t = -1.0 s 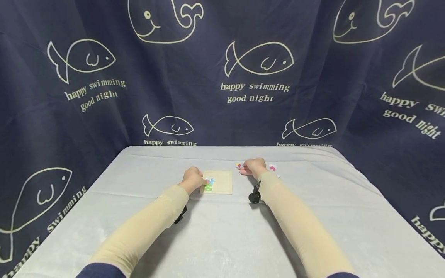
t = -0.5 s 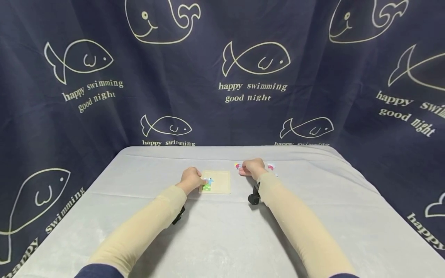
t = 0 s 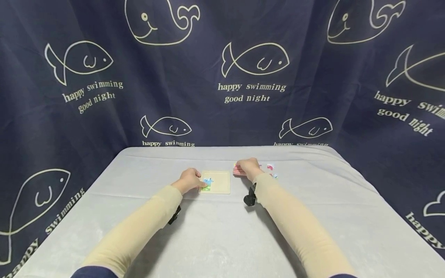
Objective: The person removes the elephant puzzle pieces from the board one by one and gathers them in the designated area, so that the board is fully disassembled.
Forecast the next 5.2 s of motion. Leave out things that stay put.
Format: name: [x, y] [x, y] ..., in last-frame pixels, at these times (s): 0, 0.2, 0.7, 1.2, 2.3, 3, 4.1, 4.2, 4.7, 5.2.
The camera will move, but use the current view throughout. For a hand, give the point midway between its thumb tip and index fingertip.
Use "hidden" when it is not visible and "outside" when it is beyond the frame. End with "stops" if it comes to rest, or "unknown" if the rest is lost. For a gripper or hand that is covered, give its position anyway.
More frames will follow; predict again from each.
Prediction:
light blue puzzle piece: [208, 181] [208, 181] [208, 181] [208, 181] [206, 179] [207, 178] [219, 175] [220, 175] [231, 168] [240, 173]
right hand: [241, 165] [237, 166] [223, 172] [215, 180] [213, 177] [214, 177] [226, 173] [228, 172] [238, 166] [248, 171]

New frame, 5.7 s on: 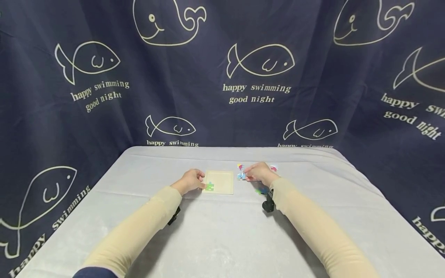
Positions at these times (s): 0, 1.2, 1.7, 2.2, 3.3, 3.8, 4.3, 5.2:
right hand: [249, 175] [241, 173] [228, 176] [218, 185] [216, 188] [215, 185] [216, 183] [221, 178]

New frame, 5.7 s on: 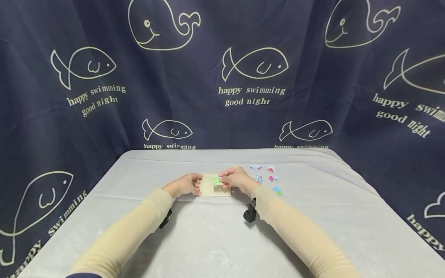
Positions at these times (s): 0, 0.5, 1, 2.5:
green puzzle piece: [217, 181] [222, 179] [227, 180] [238, 190]
right hand: [223, 179] [228, 177] [234, 179] [246, 188]

